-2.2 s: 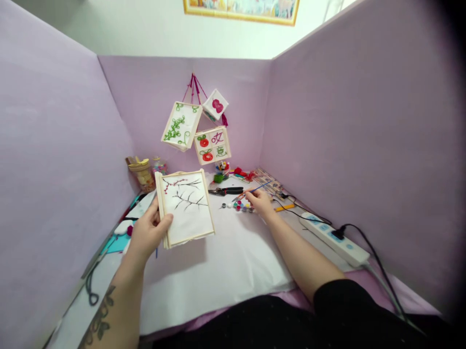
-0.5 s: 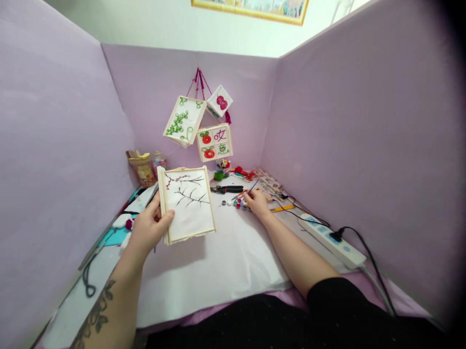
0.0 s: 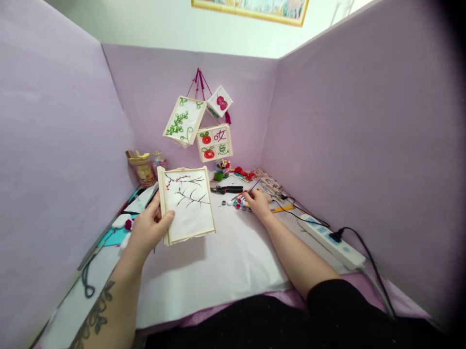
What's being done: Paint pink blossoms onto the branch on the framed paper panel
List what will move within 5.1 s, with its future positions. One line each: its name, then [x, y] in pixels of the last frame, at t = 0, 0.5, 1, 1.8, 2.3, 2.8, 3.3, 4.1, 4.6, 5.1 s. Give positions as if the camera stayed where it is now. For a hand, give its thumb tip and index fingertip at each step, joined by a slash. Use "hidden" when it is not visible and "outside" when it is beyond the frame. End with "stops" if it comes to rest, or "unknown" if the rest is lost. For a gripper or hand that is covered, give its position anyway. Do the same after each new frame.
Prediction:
wood-framed paper panel with branch painting: [187, 205] [187, 205] [187, 204] [188, 205] [188, 205] [188, 204] [189, 205] [190, 206] [202, 213] [209, 224]
thin blue paintbrush: [250, 191] [244, 192] [244, 191] [246, 192] [247, 194] [247, 194] [246, 194] [249, 191] [249, 202] [270, 188]
left hand: [173, 210]/[163, 190] [172, 210]/[162, 190] [173, 210]/[162, 190] [173, 210]/[161, 190] [173, 210]/[162, 191] [172, 211]/[162, 191] [173, 211]/[162, 191] [174, 211]/[164, 191] [184, 219]/[178, 196] [189, 232]/[184, 201]
right hand: [244, 193]/[244, 197] [239, 197]/[241, 201] [239, 197]/[240, 201] [242, 197]/[241, 198] [242, 199]/[240, 199] [243, 199]/[241, 199] [242, 200]/[242, 200] [252, 188]/[253, 192] [248, 199]/[249, 203] [252, 188]/[251, 190]

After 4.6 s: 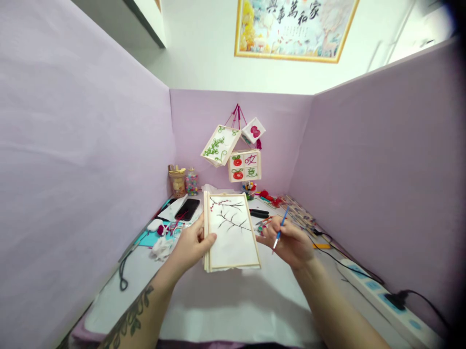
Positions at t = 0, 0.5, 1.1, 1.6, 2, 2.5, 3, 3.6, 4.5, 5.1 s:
wood-framed paper panel with branch painting: [231, 231] [237, 244] [242, 251] stops
thin blue paintbrush: [280, 229] [309, 219] [308, 257] [307, 263] [305, 263] [303, 262] [306, 262] [301, 260] stops
left hand: [214, 233]/[210, 210] [219, 247]/[214, 216] [221, 257]/[221, 222] [223, 259]/[225, 224] stops
right hand: [280, 225]/[280, 230] [289, 215]/[287, 217] [263, 236]/[259, 234] stops

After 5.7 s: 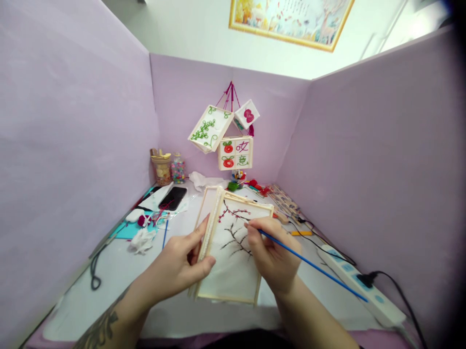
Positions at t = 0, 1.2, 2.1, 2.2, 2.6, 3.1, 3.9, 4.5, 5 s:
thin blue paintbrush: [296, 254] [296, 255] [315, 256] [314, 256] [306, 257] [302, 260] [304, 259] [302, 256] [299, 254]
right hand: [251, 228]/[246, 228] [251, 228]/[247, 228] [267, 231]/[264, 225] [267, 231]/[265, 226] [256, 231]/[256, 231] [254, 231]/[253, 230] [255, 230]/[254, 229] stops

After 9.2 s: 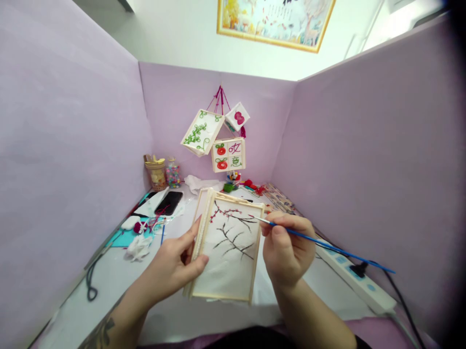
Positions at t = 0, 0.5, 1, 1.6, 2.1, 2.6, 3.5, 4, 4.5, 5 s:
thin blue paintbrush: [313, 239] [292, 256] [285, 253] [282, 251] [281, 250] [283, 250] [283, 248] [281, 249] [284, 249] [279, 248]
right hand: [276, 227]/[276, 225] [247, 232]/[247, 234] [244, 231]/[242, 234] stops

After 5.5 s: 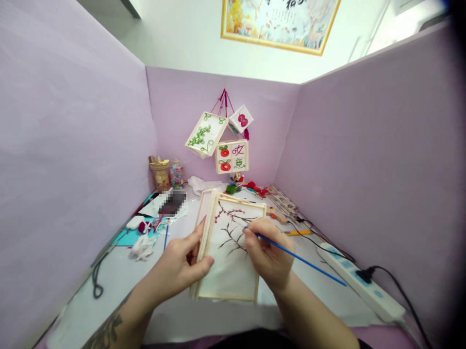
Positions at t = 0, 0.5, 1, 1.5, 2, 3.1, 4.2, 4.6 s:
wood-framed paper panel with branch painting: [230, 244] [231, 245] [231, 245] [231, 245] [225, 242] [216, 230] stops
thin blue paintbrush: [287, 250] [282, 249] [285, 249] [282, 249] [343, 204] [270, 212] stops
left hand: [210, 255]/[207, 218] [210, 256]/[207, 218] [210, 256]/[207, 218] [209, 256]/[206, 218] [204, 247]/[203, 215] [203, 232]/[198, 208] stops
right hand: [248, 231]/[246, 235] [246, 230]/[244, 234] [247, 231]/[245, 235] [245, 230]/[243, 234] [318, 198]/[316, 202] [266, 210]/[267, 213] stops

